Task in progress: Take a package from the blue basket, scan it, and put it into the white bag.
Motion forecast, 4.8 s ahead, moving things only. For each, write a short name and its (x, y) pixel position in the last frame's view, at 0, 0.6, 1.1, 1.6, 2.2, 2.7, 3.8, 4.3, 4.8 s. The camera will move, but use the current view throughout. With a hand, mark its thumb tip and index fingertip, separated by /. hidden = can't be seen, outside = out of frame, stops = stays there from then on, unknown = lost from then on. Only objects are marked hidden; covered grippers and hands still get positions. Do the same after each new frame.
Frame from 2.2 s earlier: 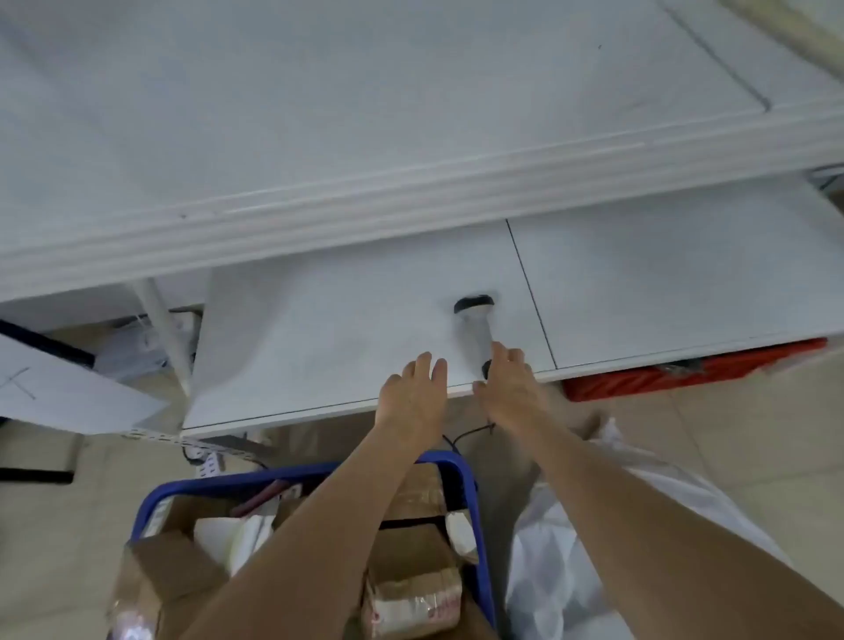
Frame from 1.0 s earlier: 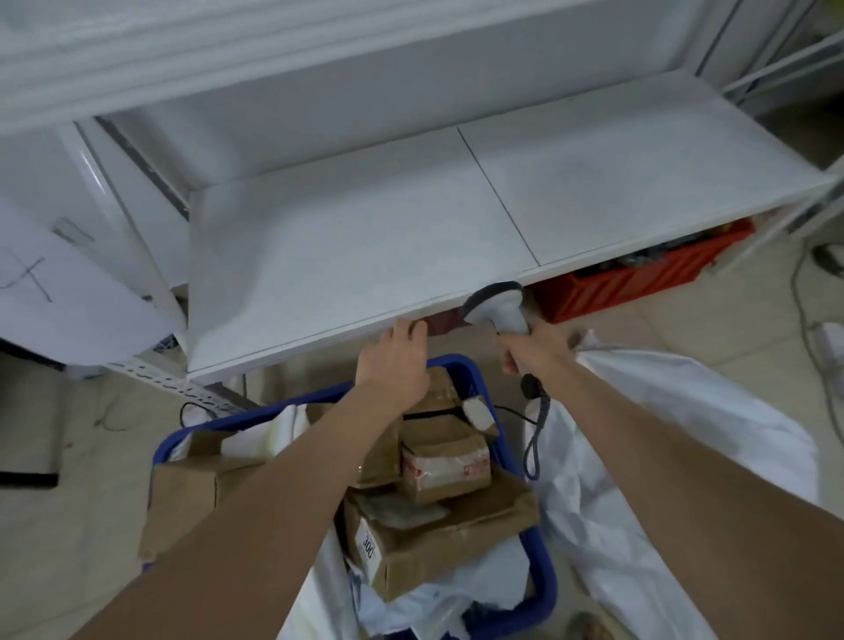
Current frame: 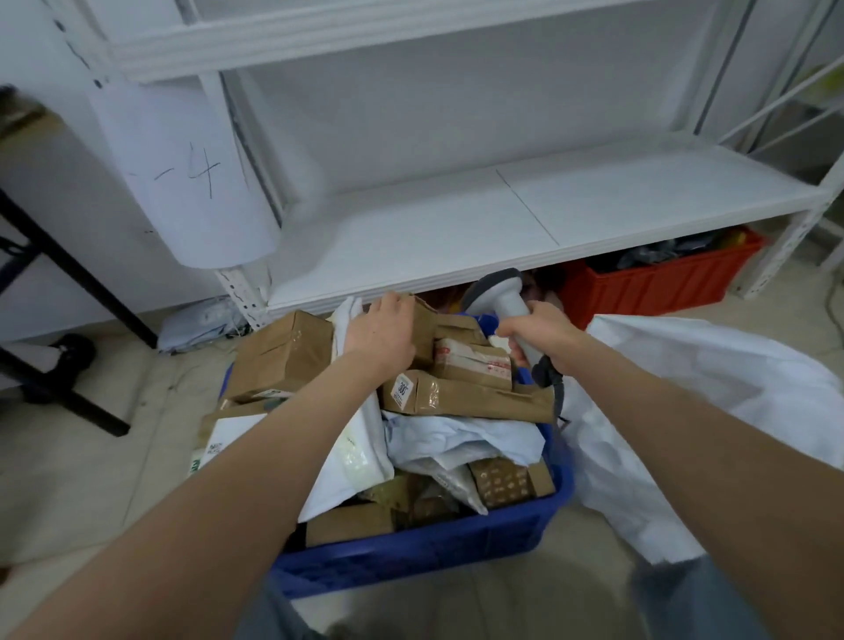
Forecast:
grey barcode scanner: (505, 301) (524, 298) (494, 306) (478, 284) (348, 291) (307, 295) (576, 291) (588, 296) (584, 308)
brown cardboard box with white label: (281, 356) (281, 356) (281, 356) (281, 356) (295, 353) (290, 365) (477, 297) (490, 293) (468, 323)
left hand: (404, 337)/(407, 296) (444, 338)/(434, 301) (434, 314)/(432, 297) (416, 337)/(407, 310) (297, 365)/(247, 337) (283, 360)/(285, 369) (391, 316)/(413, 254) (484, 312)/(481, 321) (426, 251)/(401, 267)
right hand: (501, 336)/(506, 329) (522, 334)/(523, 331) (489, 332)/(493, 334) (459, 290)/(470, 306) (338, 332)/(340, 330) (296, 321)/(309, 315) (545, 259)/(525, 294) (566, 297)/(563, 296) (550, 341)/(553, 326)

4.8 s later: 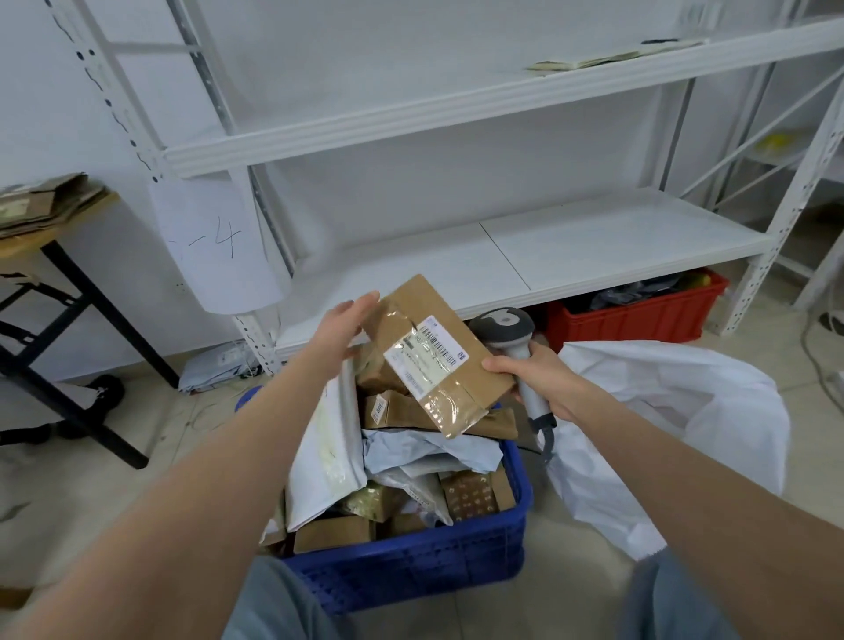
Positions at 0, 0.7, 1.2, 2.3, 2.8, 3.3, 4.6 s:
grey barcode scanner: (510, 338) (495, 334) (466, 369) (510, 350) (654, 368) (674, 415) (617, 460)
brown cardboard box with white label: (433, 354) (403, 325) (415, 335) (454, 316) (607, 370) (639, 407) (605, 435)
left hand: (383, 295)/(370, 308) (364, 340)/(357, 336) (376, 350)/(369, 339) (421, 323)/(404, 318) (600, 371)/(578, 369) (630, 404)/(610, 406) (549, 483)/(538, 473)
right hand: (479, 362)/(487, 352) (470, 349)/(476, 356) (449, 396)/(451, 407) (487, 377)/(489, 376) (625, 372)/(635, 377) (652, 418)/(656, 423) (597, 462)/(603, 473)

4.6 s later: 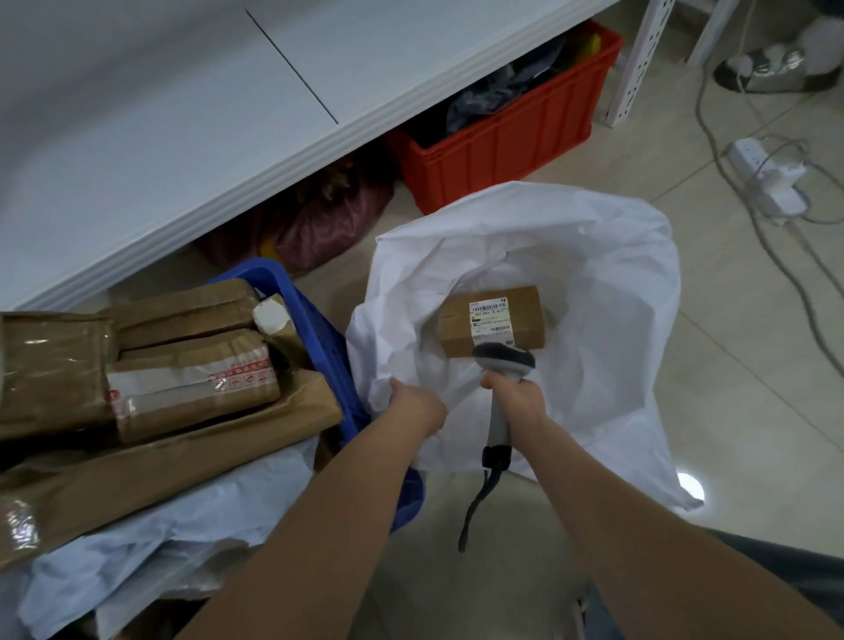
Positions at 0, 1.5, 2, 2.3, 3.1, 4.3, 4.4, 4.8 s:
grey barcode scanner: (504, 369) (108, 341) outside outside (26, 452) outside outside outside
left hand: (423, 425)/(411, 407) outside outside outside outside outside outside outside
right hand: (477, 383)/(489, 390) (59, 379)/(113, 377) outside outside outside/(74, 453) outside outside outside

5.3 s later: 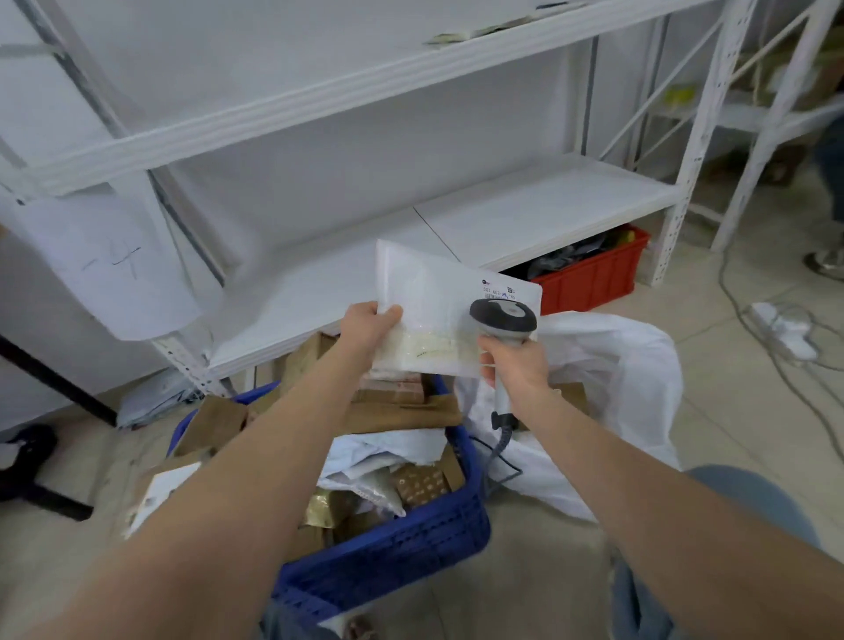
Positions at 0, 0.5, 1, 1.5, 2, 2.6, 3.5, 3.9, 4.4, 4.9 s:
grey barcode scanner: (502, 326) (592, 360) (574, 379) (529, 358) (400, 353) (374, 319) (320, 295) (388, 303) (417, 349) (408, 398)
white padded mailer: (446, 314) (543, 369) (544, 391) (563, 391) stops
small taped box with 010 label and red stamp: (325, 364) (325, 364) (325, 364) (325, 364) (325, 364) (329, 373) (286, 344) (313, 328) (327, 337) (331, 342)
left hand: (404, 310)/(398, 321) (515, 360)/(506, 354) (519, 390)/(509, 378) (455, 371)/(460, 356) (318, 390)/(307, 375) (339, 334)/(319, 337) (290, 317)/(277, 337) (292, 339)/(296, 347) (328, 377)/(327, 370) (329, 383)/(321, 370)
right hand: (480, 340)/(484, 347) (571, 365)/(576, 373) (556, 386)/(561, 393) (510, 368)/(514, 375) (378, 370)/(386, 380) (352, 328)/(368, 336) (295, 311)/(307, 313) (353, 319)/(369, 322) (389, 369)/(396, 373) (390, 430)/(395, 439)

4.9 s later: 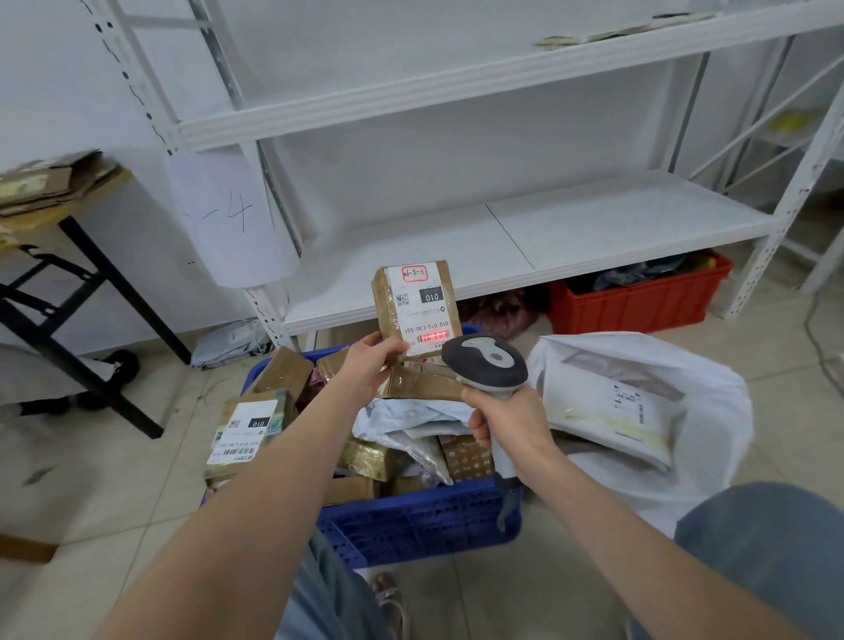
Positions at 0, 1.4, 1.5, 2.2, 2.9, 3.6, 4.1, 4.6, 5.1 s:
grey barcode scanner: (485, 369) (663, 370) (646, 375) (588, 389) (581, 391) (541, 352) (493, 327) (490, 318) (513, 331)
small taped box with 010 label and red stamp: (418, 309) (626, 375) (619, 384) (616, 387) (612, 389) (608, 396) stops
small box with red-and-white tape: (447, 362) (447, 362) (447, 362) (447, 362) (447, 362) (447, 362) (445, 363) (437, 341) (434, 323)
left hand: (407, 347)/(401, 334) (623, 385)/(607, 384) (612, 392)/(602, 392) (538, 388)/(520, 378) (531, 363)/(525, 366) (454, 339)/(448, 336) (428, 330)/(414, 347) (420, 320)/(406, 330) (402, 351)/(386, 282)
right hand: (466, 395)/(468, 405) (646, 386)/(654, 385) (629, 391)/(633, 392) (589, 401)/(598, 390) (587, 407)/(592, 402) (527, 369)/(529, 375) (473, 336)/(489, 339) (470, 330)/(473, 336) (486, 304)/(478, 331)

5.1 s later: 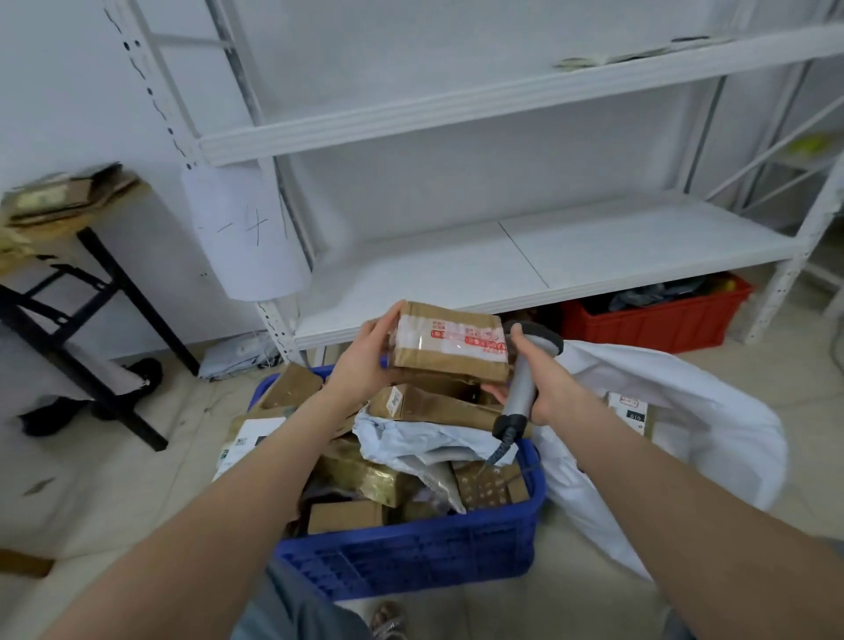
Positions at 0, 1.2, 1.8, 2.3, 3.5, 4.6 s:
grey barcode scanner: (533, 354) (558, 365) (565, 383) (595, 408) (689, 392) (672, 416)
small box with red-and-white tape: (450, 343) (477, 374) (490, 375) (521, 380) (604, 381) (632, 413)
left hand: (417, 372)/(402, 300) (446, 369)/(440, 373) (485, 380)/(471, 378) (515, 388)/(507, 381) (609, 378)/(584, 371) (622, 420)/(619, 412)
right hand: (505, 325)/(496, 353) (518, 379)/(523, 375) (534, 399)/(537, 409) (559, 429)/(563, 445) (650, 392)/(658, 397) (648, 424)/(653, 423)

